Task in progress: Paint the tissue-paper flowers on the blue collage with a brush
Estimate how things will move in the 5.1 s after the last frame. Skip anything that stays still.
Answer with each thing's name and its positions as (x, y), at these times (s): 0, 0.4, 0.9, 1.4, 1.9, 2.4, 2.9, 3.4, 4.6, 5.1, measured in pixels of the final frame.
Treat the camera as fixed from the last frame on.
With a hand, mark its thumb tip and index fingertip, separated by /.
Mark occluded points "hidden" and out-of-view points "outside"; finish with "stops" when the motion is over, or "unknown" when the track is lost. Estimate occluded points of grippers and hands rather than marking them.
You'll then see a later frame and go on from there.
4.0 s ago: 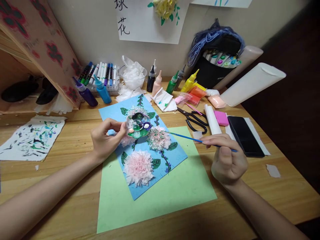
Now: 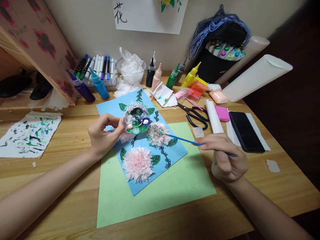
thin blue paintbrush: (197, 144) (195, 145) (191, 146) (196, 145) (203, 132) (205, 129) (206, 129) (206, 132) (181, 145) (210, 138)
right hand: (215, 151)/(199, 148) (212, 151)/(198, 148) (208, 158)/(194, 150) (222, 154)/(202, 147) (228, 126)/(218, 130) (231, 123)/(220, 127) (231, 123)/(221, 127) (231, 124)/(219, 128) (198, 156)/(185, 148) (238, 135)/(222, 140)

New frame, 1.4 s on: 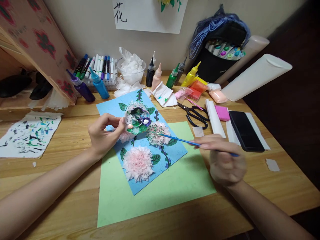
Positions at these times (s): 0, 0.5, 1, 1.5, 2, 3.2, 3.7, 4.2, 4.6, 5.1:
thin blue paintbrush: (196, 145) (203, 131) (205, 128) (206, 128) (206, 131) (181, 144) (210, 138) (201, 141) (202, 145) (203, 144)
right hand: (221, 153)/(202, 147) (228, 125)/(217, 129) (231, 122)/(220, 126) (231, 122)/(220, 126) (231, 123)/(219, 128) (198, 155)/(185, 148) (238, 134)/(222, 139) (223, 138)/(208, 142) (225, 145)/(208, 147) (226, 145)/(208, 147)

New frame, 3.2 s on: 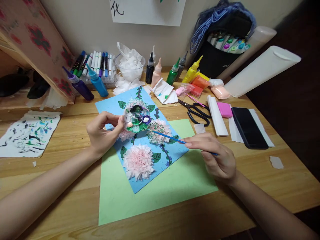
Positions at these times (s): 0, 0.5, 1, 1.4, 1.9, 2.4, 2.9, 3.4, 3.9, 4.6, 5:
thin blue paintbrush: (182, 142) (212, 135) (203, 139) (204, 143) (205, 142) (212, 140) (219, 141) (180, 143) (186, 139) (209, 140) (210, 140)
right hand: (200, 153)/(186, 146) (242, 131)/(225, 136) (226, 136)/(210, 140) (228, 142)/(210, 145) (229, 143)/(210, 144) (236, 142)/(217, 144) (253, 146)/(228, 144) (199, 155)/(184, 147) (208, 148)/(193, 143) (234, 140)/(218, 143) (236, 139)/(221, 141)

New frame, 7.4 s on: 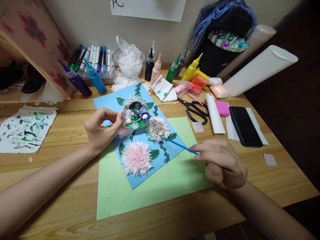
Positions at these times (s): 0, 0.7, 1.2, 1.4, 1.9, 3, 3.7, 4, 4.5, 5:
thin blue paintbrush: (195, 153) (199, 152) (188, 144) (176, 142) hidden (209, 136) (210, 137) (206, 135) (180, 140) hidden
right hand: (210, 158)/(197, 159) (213, 159)/(197, 159) (206, 157)/(191, 149) (196, 155)/(181, 146) unknown

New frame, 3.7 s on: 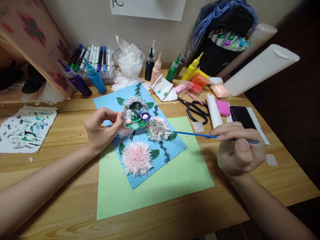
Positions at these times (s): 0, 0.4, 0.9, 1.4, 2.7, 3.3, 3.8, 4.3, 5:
thin blue paintbrush: (210, 137) (206, 135) (180, 140) hidden (206, 138) (208, 133) (204, 136) (203, 135) (200, 134)
right hand: (234, 137)/(217, 139) (235, 142)/(218, 139) (198, 149)/(183, 143) unknown

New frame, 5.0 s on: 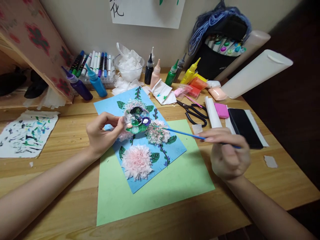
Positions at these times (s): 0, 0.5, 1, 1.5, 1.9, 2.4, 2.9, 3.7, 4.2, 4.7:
thin blue paintbrush: (199, 137) (200, 124) (197, 123) (200, 121) (202, 121) (177, 138) (187, 134) (202, 127) (200, 130) (205, 131)
right hand: (221, 143)/(207, 141) (219, 120)/(213, 122) (216, 118)/(212, 120) (219, 118)/(215, 119) (222, 119)/(217, 120) (194, 146)/(184, 142) unknown

